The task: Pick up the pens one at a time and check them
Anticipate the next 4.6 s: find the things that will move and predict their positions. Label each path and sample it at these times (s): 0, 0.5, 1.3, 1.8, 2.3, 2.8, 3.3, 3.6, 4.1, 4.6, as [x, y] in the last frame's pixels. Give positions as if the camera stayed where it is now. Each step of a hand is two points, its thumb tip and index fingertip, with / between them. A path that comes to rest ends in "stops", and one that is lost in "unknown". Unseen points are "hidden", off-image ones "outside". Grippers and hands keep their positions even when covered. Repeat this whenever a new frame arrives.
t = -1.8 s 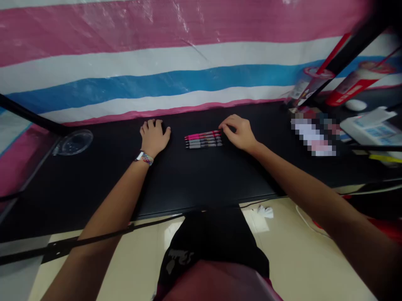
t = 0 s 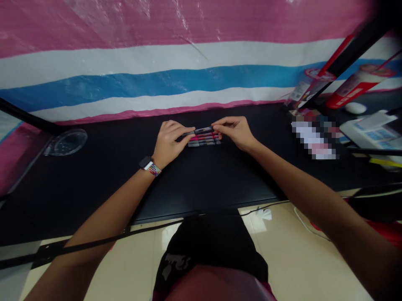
grey and black pen: [202, 130] [201, 130] [199, 124] [198, 122] [197, 123] [199, 118] [198, 124] [199, 123] [198, 122] [199, 126]
left hand: [194, 135]/[195, 130] [193, 132]/[195, 134] [192, 130]/[188, 123] [188, 126]/[182, 124] [177, 117]/[177, 135] [177, 120]/[175, 118] [182, 122]/[182, 132] [187, 126]/[184, 119] [190, 129]/[182, 111] [187, 126]/[187, 127]
right hand: [212, 128]/[212, 126] [212, 129]/[212, 125] [215, 123]/[216, 120] [216, 122]/[217, 120] [217, 121]/[218, 119] [224, 116]/[226, 114] [215, 124]/[217, 121] stops

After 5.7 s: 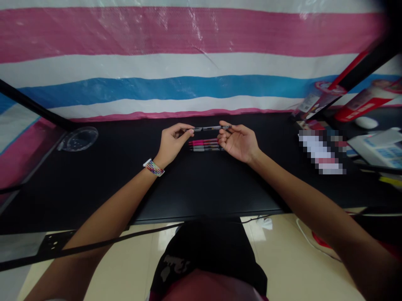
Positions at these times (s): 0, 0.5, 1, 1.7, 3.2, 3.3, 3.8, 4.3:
grey and black pen: [209, 129] [209, 128] [207, 128] [208, 137] stops
grey and black pen: [208, 150] [208, 150] [208, 150] [208, 150] [207, 155] [207, 150] [208, 134] [207, 133]
left hand: [195, 130]/[194, 129] [196, 131]/[194, 129] [195, 131]/[194, 129] [193, 137]/[195, 138] [192, 129]/[194, 135] [198, 135]/[199, 137] stops
right hand: [230, 127]/[220, 126] [231, 126]/[222, 124] [225, 125]/[218, 123] [224, 136]/[218, 136] [213, 155]/[209, 157] [212, 152]/[209, 154] [219, 134]/[218, 131] [218, 133]/[218, 129]

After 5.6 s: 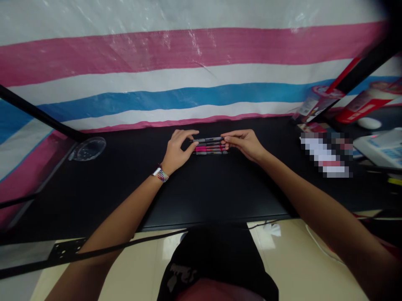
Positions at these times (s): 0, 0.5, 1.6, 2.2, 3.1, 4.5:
left hand: [199, 142]/[200, 138] [195, 139]/[195, 141] [191, 133]/[190, 136] [194, 136]/[194, 141] [196, 138]/[197, 127] [199, 140]/[201, 137]
right hand: [224, 138]/[222, 135] [223, 137]/[222, 134] [228, 132]/[227, 129] [227, 135]/[225, 131] [223, 138]/[222, 134] [233, 131]/[221, 129]

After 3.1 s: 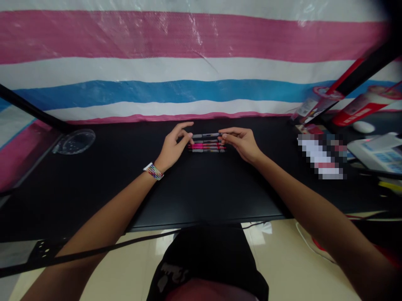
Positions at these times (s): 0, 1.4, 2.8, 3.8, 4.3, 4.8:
grey and black pen: [205, 135] [210, 133] [207, 135] [207, 141] stops
left hand: [192, 135]/[194, 123] [196, 137]/[197, 134] [197, 137]/[200, 136] [201, 147]/[206, 142] [201, 149]/[206, 145] [203, 149]/[206, 149]
right hand: [221, 135]/[219, 132] [232, 129]/[219, 126] [221, 130]/[217, 131] [215, 138]/[214, 139] [213, 145]/[212, 149] [214, 152]/[211, 151]

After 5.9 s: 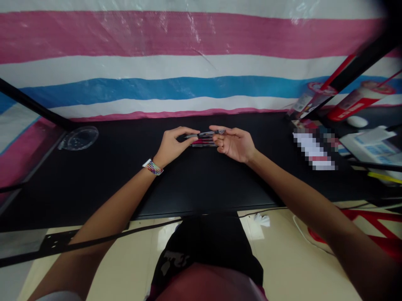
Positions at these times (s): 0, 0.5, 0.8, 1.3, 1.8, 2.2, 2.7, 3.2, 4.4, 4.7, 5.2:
grey and black pen: [204, 145] [204, 145] [204, 145] [204, 145] [204, 145] [204, 145] [204, 145] [204, 145] [204, 151] [204, 141] [205, 132]
left hand: [197, 138]/[199, 133] [197, 136]/[197, 132] [195, 132]/[197, 130] [193, 133]/[197, 130] [192, 134]/[198, 133] [190, 134]/[197, 133] [183, 123]/[186, 117] [189, 127]/[196, 124] [192, 132]/[194, 129] [205, 144]/[207, 140] [198, 136]/[200, 132]
right hand: [225, 130]/[211, 128] [218, 130]/[213, 127] [221, 128]/[216, 126] [220, 131]/[214, 129] [221, 133]/[214, 133] [223, 133]/[214, 133] [222, 133]/[217, 120] [218, 138]/[211, 125] [206, 154]/[200, 153] [210, 144]/[204, 143] [218, 132]/[216, 130]

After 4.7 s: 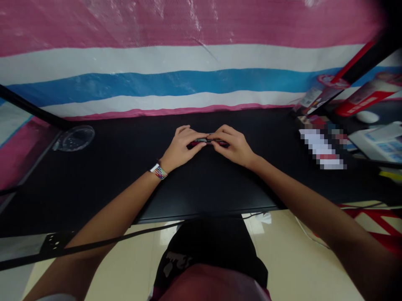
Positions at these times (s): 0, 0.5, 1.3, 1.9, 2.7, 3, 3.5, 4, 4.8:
grey and black pen: [206, 140] [207, 131] [205, 130] [205, 128] [206, 122] [207, 122] [206, 128] stops
left hand: [206, 143]/[208, 138] [199, 135]/[201, 131] [193, 127]/[192, 137] [194, 130]/[190, 127] [184, 125]/[185, 122] [184, 125]/[184, 122] [190, 129]/[190, 128] [191, 129]/[191, 125] [190, 124]/[192, 139]
right hand: [212, 144]/[206, 142] [221, 130]/[218, 127] [220, 129]/[219, 125] [223, 126]/[222, 124] [230, 122]/[229, 120] [232, 122]/[231, 119] [223, 127]/[222, 123] stops

